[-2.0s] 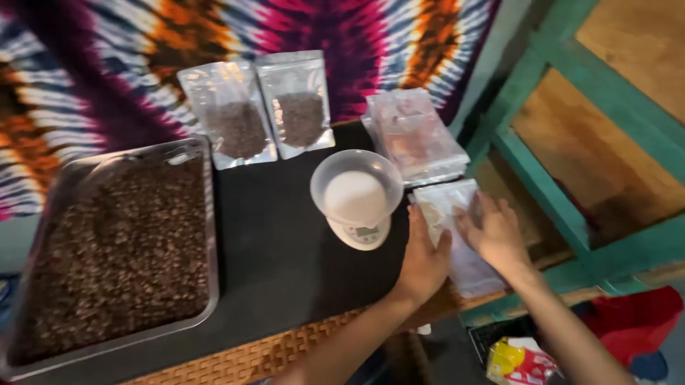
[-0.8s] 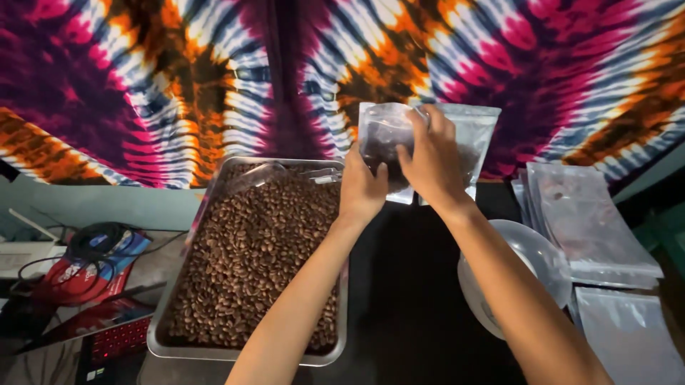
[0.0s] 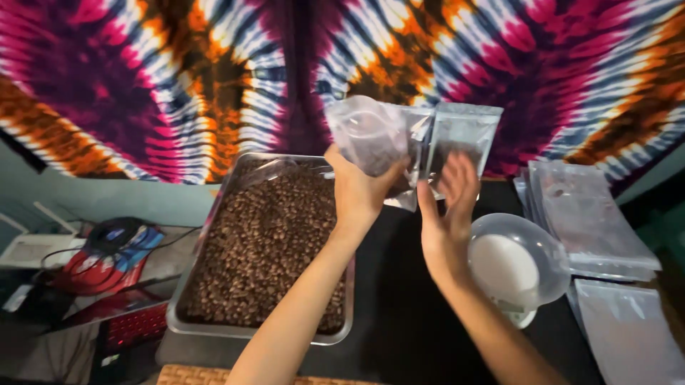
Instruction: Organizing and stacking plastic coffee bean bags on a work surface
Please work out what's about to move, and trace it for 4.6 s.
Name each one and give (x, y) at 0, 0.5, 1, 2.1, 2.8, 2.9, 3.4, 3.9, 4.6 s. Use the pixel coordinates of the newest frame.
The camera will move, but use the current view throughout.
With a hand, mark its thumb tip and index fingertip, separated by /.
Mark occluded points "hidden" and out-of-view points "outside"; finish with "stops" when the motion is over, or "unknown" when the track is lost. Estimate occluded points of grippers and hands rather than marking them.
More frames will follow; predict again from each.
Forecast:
clear and silver coffee bean pouch: (370, 141) (366, 168) (348, 162) (354, 177) (359, 173) (358, 175) (356, 176) (353, 180) (349, 180)
left hand: (408, 160)/(343, 143) (352, 174)/(327, 163) (290, 168)/(307, 166) (308, 202)/(306, 186) (310, 203)/(310, 191) (310, 201)/(309, 190) (289, 206)/(305, 197) (298, 219)/(304, 213) (297, 213)/(292, 204)
right hand: (422, 185)/(466, 158) (405, 190)/(390, 179) (392, 169)/(391, 170) (366, 183)/(368, 167) (372, 182)/(379, 167) (371, 183)/(378, 169) (374, 183)/(377, 171) (376, 184)/(376, 174) (366, 195)/(371, 179)

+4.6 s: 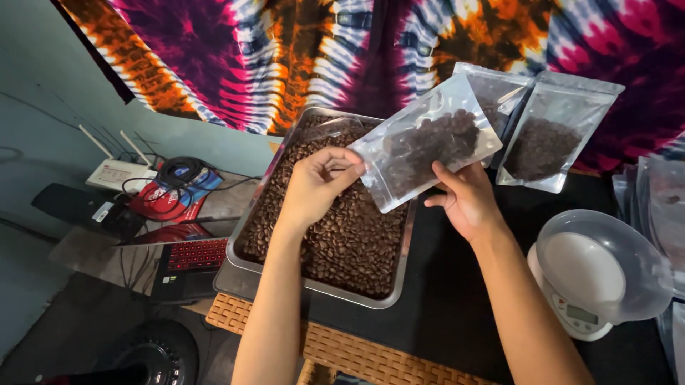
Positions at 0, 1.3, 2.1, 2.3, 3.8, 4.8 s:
clear and silver coffee bean pouch: (425, 144) (405, 145) (387, 142) (403, 139) (405, 123) (409, 114)
left hand: (366, 170)/(361, 160) (346, 169)/(338, 152) (317, 162)/(318, 146) (337, 166)/(338, 151) (345, 158)/(345, 148) (341, 162)/(343, 155)
right hand: (437, 164)/(445, 148) (426, 157)/(437, 144) (413, 169)/(420, 157) (430, 163)/(436, 153) (436, 153)/(437, 136) (434, 152)/(436, 131)

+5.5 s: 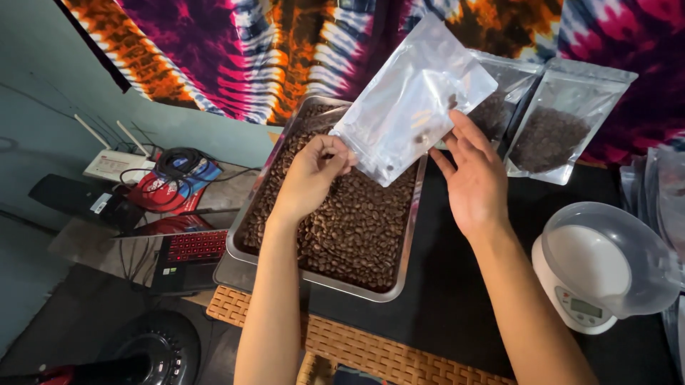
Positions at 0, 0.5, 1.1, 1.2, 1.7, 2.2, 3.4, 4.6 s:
clear and silver coffee bean pouch: (414, 102) (421, 93) (425, 86) (424, 89) (470, 74) (453, 89) (420, 113) (415, 187)
left hand: (343, 155)/(347, 151) (344, 147)/(340, 138) (353, 149)/(341, 124) (348, 147)/(341, 126) (397, 191)/(379, 159) (388, 173)/(375, 143) (391, 170)/(364, 124) (406, 184)/(397, 166)
right hand: (459, 138)/(453, 112) (442, 147)/(453, 129) (433, 149)/(458, 116) (436, 145)/(457, 118) (479, 132)/(509, 111) (470, 135)/(490, 114) (449, 145)/(461, 126) (434, 177)/(440, 164)

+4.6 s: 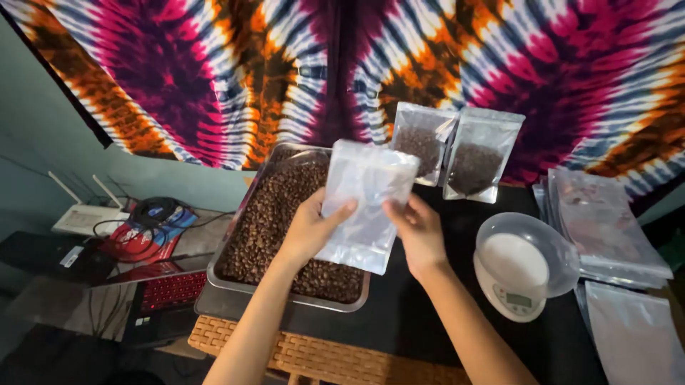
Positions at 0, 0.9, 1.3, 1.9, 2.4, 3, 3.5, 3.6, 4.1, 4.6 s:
clear and silver coffee bean pouch: (364, 206) (520, 309) outside (641, 361) (663, 364) (634, 355) (635, 333) stops
left hand: (357, 205)/(350, 192) (481, 296)/(496, 296) (661, 356)/(648, 317) (619, 348)/(588, 295) (640, 348)/(657, 316) (617, 340)/(636, 310) outside/(673, 375) (643, 370)/(642, 363) (444, 229)/(439, 205) (439, 232)/(438, 213)
right hand: (378, 198)/(384, 189) (556, 313)/(544, 298) outside (661, 357)/(679, 349) (652, 343)/(674, 305) (625, 345)/(640, 312) (653, 345)/(655, 332) (650, 336)/(648, 324) (512, 185)/(521, 154) (471, 160)/(487, 123)

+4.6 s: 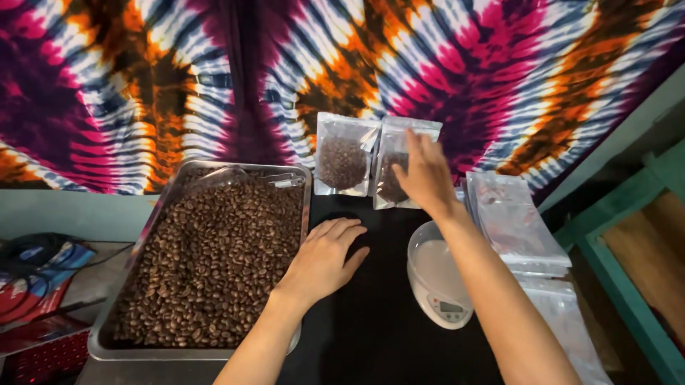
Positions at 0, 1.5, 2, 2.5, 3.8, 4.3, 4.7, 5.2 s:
clear and silver coffee bean pouch: (405, 163) (274, 169) (245, 162) (223, 170) (261, 175) (285, 182) (285, 179) (283, 175)
left hand: (367, 252)/(365, 229) (281, 197)/(273, 181) (214, 184)/(202, 149) (228, 186)/(209, 160) (189, 201)/(183, 164) (241, 212)/(226, 187) (219, 200)/(223, 192) (220, 200)/(227, 195)
right hand: (394, 167)/(405, 130) (315, 199)/(335, 158) (294, 169)/(293, 165) (304, 204)/(301, 208) (291, 192)/(280, 189) (311, 191)/(305, 190) (301, 185)/(299, 177) (293, 185)/(296, 171)

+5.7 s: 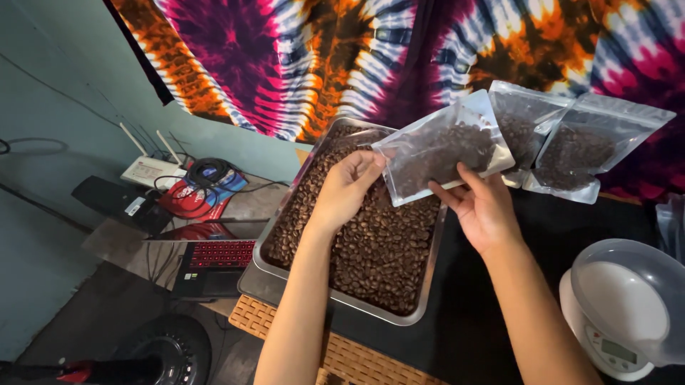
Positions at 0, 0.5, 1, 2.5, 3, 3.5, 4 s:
clear and silver coffee bean pouch: (443, 148) (445, 140) (440, 140) (428, 136) (425, 134) (432, 120) (428, 119)
left hand: (383, 161)/(388, 159) (386, 160)/(391, 158) (379, 158)/(384, 156) (367, 157)/(375, 159) (370, 161)/(377, 162) stops
right hand: (461, 162)/(468, 148) (466, 161)/(475, 149) (465, 165)/(474, 152) (469, 161)/(476, 138) (465, 163)/(464, 142) (482, 159)/(476, 128) (486, 165)/(477, 131)

